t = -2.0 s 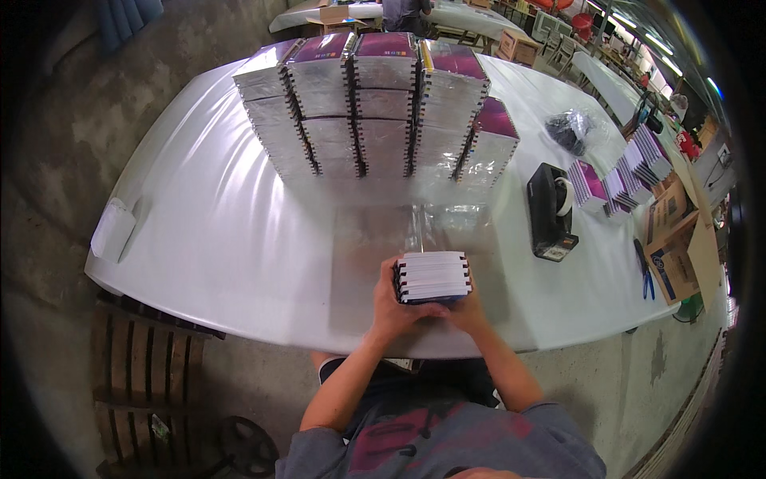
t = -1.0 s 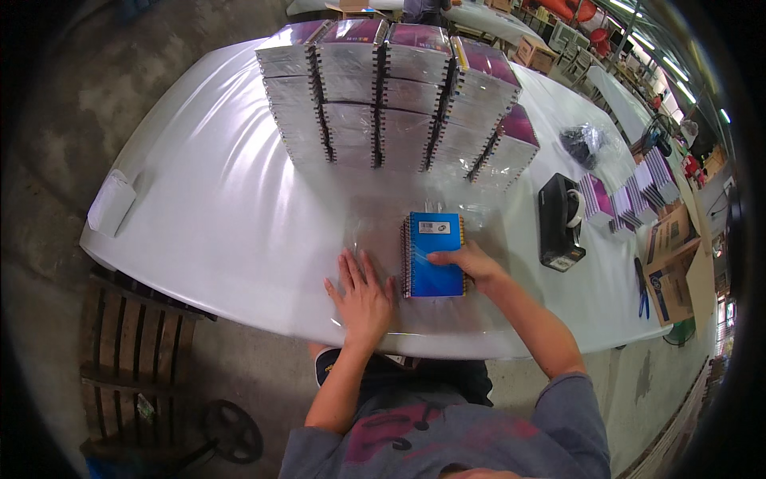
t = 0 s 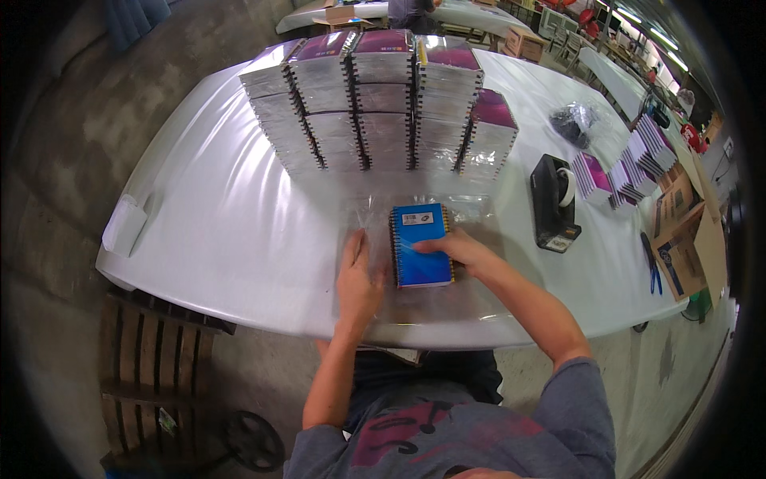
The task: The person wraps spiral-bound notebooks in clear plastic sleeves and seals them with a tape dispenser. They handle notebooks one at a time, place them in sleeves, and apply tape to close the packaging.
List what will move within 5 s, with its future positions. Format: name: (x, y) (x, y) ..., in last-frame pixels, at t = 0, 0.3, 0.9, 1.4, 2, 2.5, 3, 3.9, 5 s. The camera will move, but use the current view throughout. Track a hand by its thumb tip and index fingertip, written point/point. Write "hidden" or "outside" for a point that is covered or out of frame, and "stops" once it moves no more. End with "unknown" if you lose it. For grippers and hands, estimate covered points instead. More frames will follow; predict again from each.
clear plastic wrapping sheet: (421, 257) (426, 256) (431, 252) (437, 254) (436, 252) (440, 254) (444, 256) stops
left hand: (381, 263)/(365, 235) (381, 271)/(374, 229) (391, 270)/(377, 226) (407, 274)/(390, 212) (453, 285)/(410, 199) (420, 271)/(420, 241) stops
right hand: (416, 247)/(415, 238) (415, 247)/(416, 240) (411, 248)/(412, 242) (413, 248)/(416, 244) (423, 236)/(450, 217) (433, 239)/(454, 221) (459, 307)/(483, 280) (493, 243)/(499, 228) (492, 249)/(504, 241)

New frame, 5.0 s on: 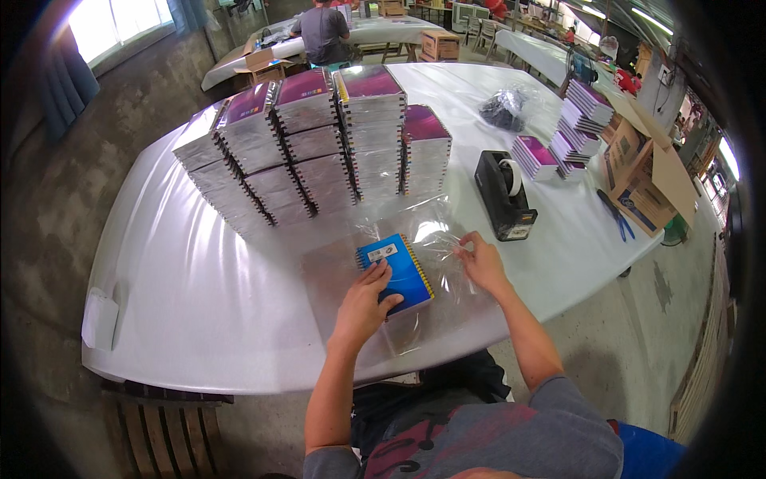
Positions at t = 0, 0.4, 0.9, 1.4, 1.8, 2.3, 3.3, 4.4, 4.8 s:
clear plastic wrapping sheet: (413, 273) (413, 275) (398, 280) (395, 278) (394, 272) (399, 277) stops
piece of clear tape: hidden hidden hidden hidden hidden hidden hidden (525, 223) (511, 232)
right hand: (455, 257)/(464, 245) (460, 262)/(461, 247) (399, 285)/(399, 272) (405, 225)/(409, 204) (389, 221)/(368, 196) (409, 270)/(404, 266) (402, 284)/(348, 238) (537, 215)/(528, 211) (519, 237)/(517, 219)

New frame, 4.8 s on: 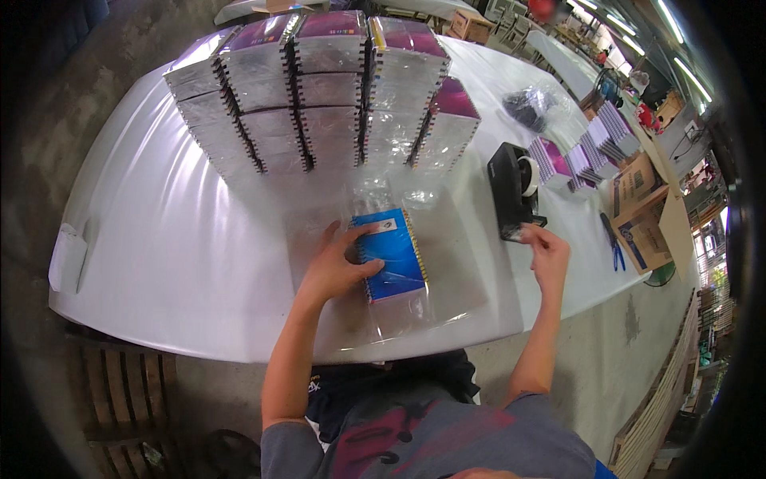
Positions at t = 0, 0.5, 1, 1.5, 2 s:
stack of spiral notebooks with blue cover: (388, 254) (390, 256) (388, 251) (410, 267) (412, 271)
clear plastic wrapping sheet: (390, 259) (391, 259) (391, 256) (410, 253) (414, 268)
piece of clear tape: (517, 234) (371, 242) hidden hidden hidden
left hand: (379, 267)/(369, 227) (379, 266)/(369, 224) (414, 285)/(333, 224) (424, 298)/(352, 246) (401, 304)/(422, 281)
right hand: (524, 240)/(525, 222) (369, 247)/(370, 180) (398, 267)/(408, 214) (411, 302)/(443, 226) (431, 309)/(443, 261)

